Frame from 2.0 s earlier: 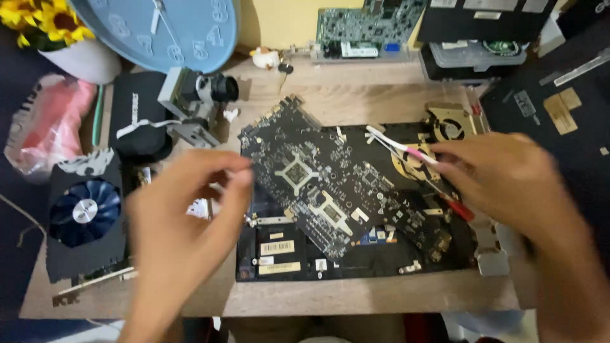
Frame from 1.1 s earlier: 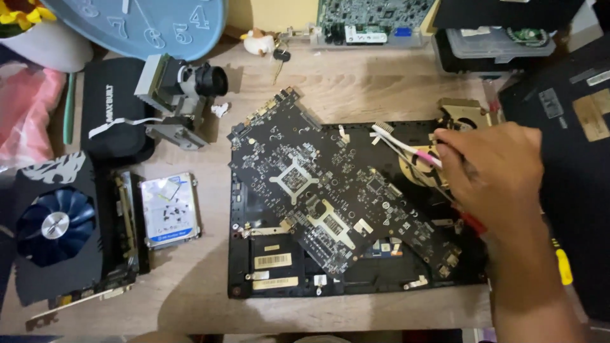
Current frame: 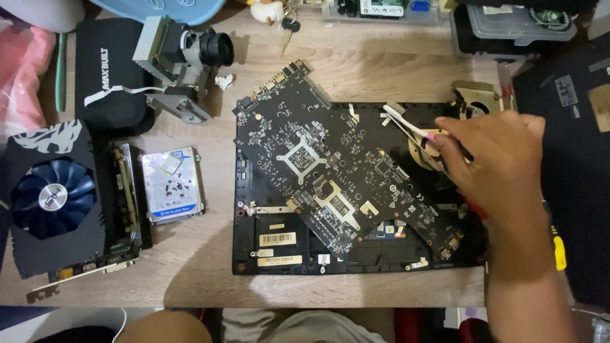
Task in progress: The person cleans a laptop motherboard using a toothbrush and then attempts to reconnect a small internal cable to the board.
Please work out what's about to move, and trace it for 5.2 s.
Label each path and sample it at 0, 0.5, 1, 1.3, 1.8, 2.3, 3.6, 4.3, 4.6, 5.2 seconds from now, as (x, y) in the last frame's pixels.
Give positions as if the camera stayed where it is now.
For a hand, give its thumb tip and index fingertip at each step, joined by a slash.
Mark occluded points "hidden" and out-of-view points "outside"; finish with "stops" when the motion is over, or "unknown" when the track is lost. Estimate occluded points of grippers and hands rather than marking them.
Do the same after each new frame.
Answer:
black laptop motherboard: (334, 166) (334, 166) (334, 166) (337, 166) (340, 163) (351, 160) (345, 102) (340, 95) (338, 94) (345, 110)
pink and white toothbrush: (428, 137) (428, 137) (429, 137) (436, 125) (411, 158) (491, 141) (382, 145) (373, 151) (353, 163) (434, 125)
left hand: (211, 123)/(199, 104) (121, 173)/(92, 142) (253, 98)/(253, 79) (259, 111)/(248, 79) (257, 109)/(238, 69) (217, 118)/(271, 111) (254, 157)/(268, 123) (248, 151)/(268, 116) (250, 152)/(269, 119) (254, 153)/(274, 124)
right hand: (432, 131)/(438, 128) (437, 147)/(439, 139) (441, 146)/(442, 146) (453, 143)/(445, 124) (417, 189)/(416, 178) (463, 174)/(447, 158) (438, 170)/(405, 148) (401, 175)/(383, 158) (395, 170)/(381, 153) (457, 148)/(460, 127)

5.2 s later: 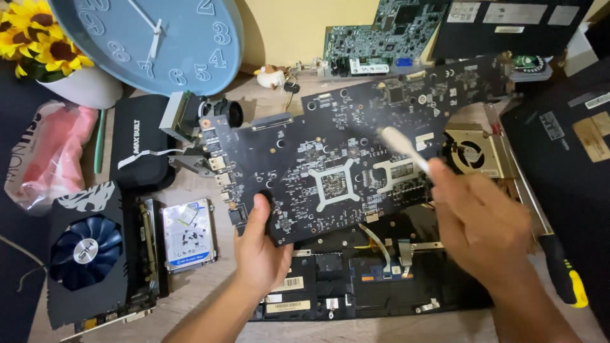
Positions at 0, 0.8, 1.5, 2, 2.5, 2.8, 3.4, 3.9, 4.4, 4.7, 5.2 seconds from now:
black laptop motherboard: (341, 155) (364, 159) (320, 134) (317, 132) (314, 134) (319, 138) (321, 136) (317, 136) (331, 141) (342, 148) (343, 151)
pink and white toothbrush: (422, 164) (523, 149) (359, 174) (350, 183) (343, 194) (349, 190) (354, 184) (352, 194) (441, 174) (496, 166) (480, 171)
left hand: (260, 198)/(278, 171) (289, 245)/(292, 265) (304, 204)/(281, 232) (301, 208)/(282, 236) (302, 211)/(296, 235) (303, 213)/(294, 248) (304, 213)/(299, 238) (304, 214)/(302, 239) (305, 217)/(301, 241) (303, 228)/(306, 250) (303, 233)/(284, 274)
right hand: (439, 185)/(435, 167) (471, 164)/(458, 169) (395, 188)/(371, 170) (382, 202)/(355, 183) (377, 210)/(354, 186) (374, 213)/(354, 187) (382, 208)/(359, 183) (378, 215)/(357, 185) (436, 200)/(416, 184) (483, 187)/(458, 161) (471, 192)/(449, 165)

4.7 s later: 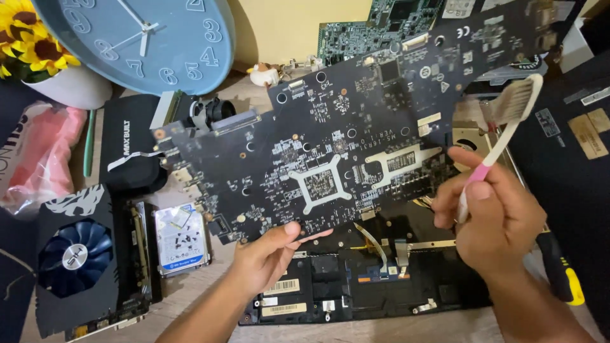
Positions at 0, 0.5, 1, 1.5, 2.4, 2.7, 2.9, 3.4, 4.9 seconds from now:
black laptop motherboard: (334, 145) (335, 147) (326, 149) (317, 143) (320, 141) (321, 142) (326, 145) (326, 143) (294, 161)
pink and white toothbrush: (488, 160) (473, 165) (375, 180) (364, 186) (373, 176) (370, 177) (371, 181) (370, 183) (395, 160)
left hand: (295, 226)/(298, 249) (295, 231)/(277, 274) (304, 222)/(330, 233) (300, 219)/(287, 249) (301, 217)/(278, 249) (302, 218)/(301, 231) (305, 219)/(315, 224) (304, 217)/(322, 223) (298, 219)/(265, 263)
right hand: (476, 182)/(450, 156) (463, 187)/(441, 160) (395, 195)/(386, 175) (390, 199)/(376, 180) (391, 197)/(380, 173) (390, 197)/(380, 173) (390, 199)/(379, 176) (387, 199)/(377, 174) (408, 191)/(401, 152)

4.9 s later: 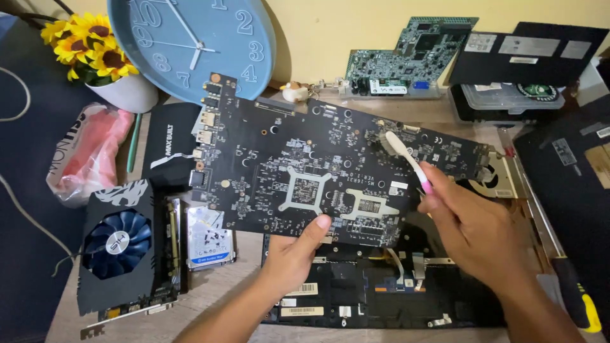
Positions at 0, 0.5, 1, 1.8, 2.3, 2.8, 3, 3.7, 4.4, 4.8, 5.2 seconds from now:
black laptop motherboard: (324, 170) (306, 159) (308, 161) (315, 169) (317, 173) (320, 196) (320, 195) (313, 179) (377, 177) (369, 193) (372, 197)
pink and white toothbrush: (419, 173) (370, 218) (431, 171) (381, 210) (488, 183) (496, 202) (491, 201) (510, 203) (451, 187) (484, 203) (484, 213)
left hand: (324, 223)/(291, 261) (309, 208)/(291, 246) (306, 212)/(304, 228) (316, 222)/(299, 256) (315, 226)/(300, 265) (320, 256)/(324, 269) (319, 256)/(321, 271) (276, 210)/(294, 240) (293, 225)/(327, 194) (293, 222)/(299, 223) (290, 234)/(290, 207)
right hand: (430, 202)/(425, 167) (405, 233)/(377, 213) (441, 200)/(440, 165) (405, 229)/(395, 205) (453, 198)/(447, 188) (455, 204)/(470, 169) (453, 204)/(463, 172) (472, 205)/(459, 179) (402, 216)/(422, 222) (423, 220)/(446, 251) (416, 229)/(451, 252)

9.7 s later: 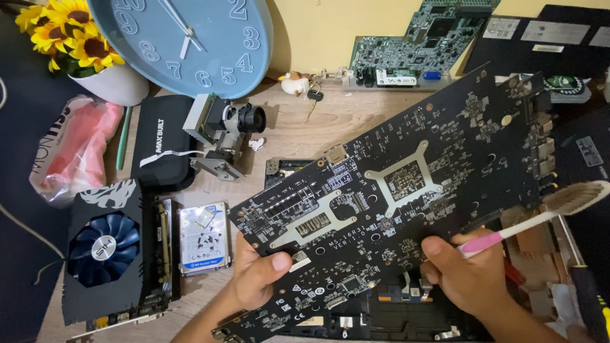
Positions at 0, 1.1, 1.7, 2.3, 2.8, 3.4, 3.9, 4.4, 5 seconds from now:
left hand: (289, 255)/(286, 215) (288, 254)/(285, 219) (288, 253)/(291, 220) stops

